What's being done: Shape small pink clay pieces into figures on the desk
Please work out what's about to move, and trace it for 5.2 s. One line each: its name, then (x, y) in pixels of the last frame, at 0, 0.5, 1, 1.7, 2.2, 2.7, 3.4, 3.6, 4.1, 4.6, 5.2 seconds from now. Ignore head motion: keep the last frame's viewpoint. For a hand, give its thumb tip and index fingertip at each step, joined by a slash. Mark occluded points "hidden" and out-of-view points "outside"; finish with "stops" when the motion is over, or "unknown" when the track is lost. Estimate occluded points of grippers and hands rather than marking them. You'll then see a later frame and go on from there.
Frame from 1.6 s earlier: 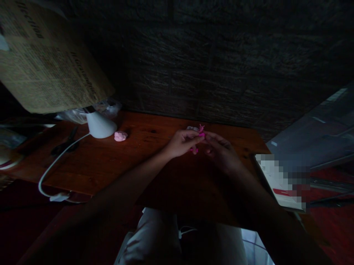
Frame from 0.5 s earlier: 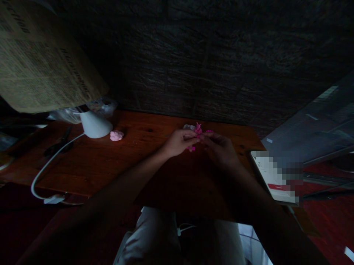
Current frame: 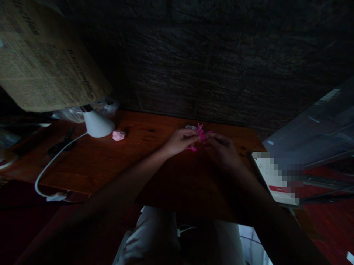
magenta clay figure: (192, 149) (192, 149) (192, 149) (192, 149) (195, 148) (198, 143) (203, 133) stops
small magenta clay piece: (202, 137) (202, 137) (202, 137) (203, 135) (204, 135) (205, 134) (209, 133) stops
left hand: (203, 138)/(202, 140) (204, 138)/(202, 141) (205, 138)/(203, 141) (202, 137)/(200, 142) (194, 149)/(197, 150) (201, 147)/(201, 146) (204, 140)/(201, 134) (203, 140)/(202, 134) (203, 138)/(202, 131) (203, 137)/(202, 130) (204, 140)/(202, 134)
right hand: (205, 136)/(203, 137) (204, 136)/(202, 137) (205, 137)/(202, 138) (206, 135)/(203, 139) (203, 138)/(202, 140) (206, 135)/(204, 138) (208, 133)/(206, 133) (209, 134)/(208, 130) (211, 134)/(209, 131) (209, 134)/(207, 131) (208, 134)/(206, 134)

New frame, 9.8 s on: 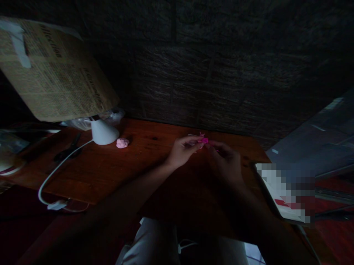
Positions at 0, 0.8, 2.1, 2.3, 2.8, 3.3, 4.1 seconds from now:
left hand: (205, 145)/(205, 139) (205, 145)/(206, 141) (204, 142)/(201, 139) (206, 144)/(203, 139) (207, 146)/(204, 143) (205, 149)/(206, 147) (205, 152)/(206, 146)

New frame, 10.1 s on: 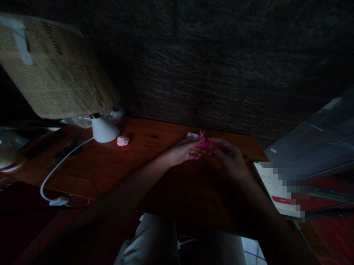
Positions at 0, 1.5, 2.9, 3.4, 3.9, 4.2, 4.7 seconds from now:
left hand: (205, 140)/(205, 146) (206, 142)/(208, 143) (205, 144)/(206, 142) (204, 143)/(205, 142) (205, 146)/(205, 143) stops
right hand: (209, 145)/(206, 141) (207, 148)/(208, 143) (207, 149)/(207, 141) (209, 149)/(207, 147) stops

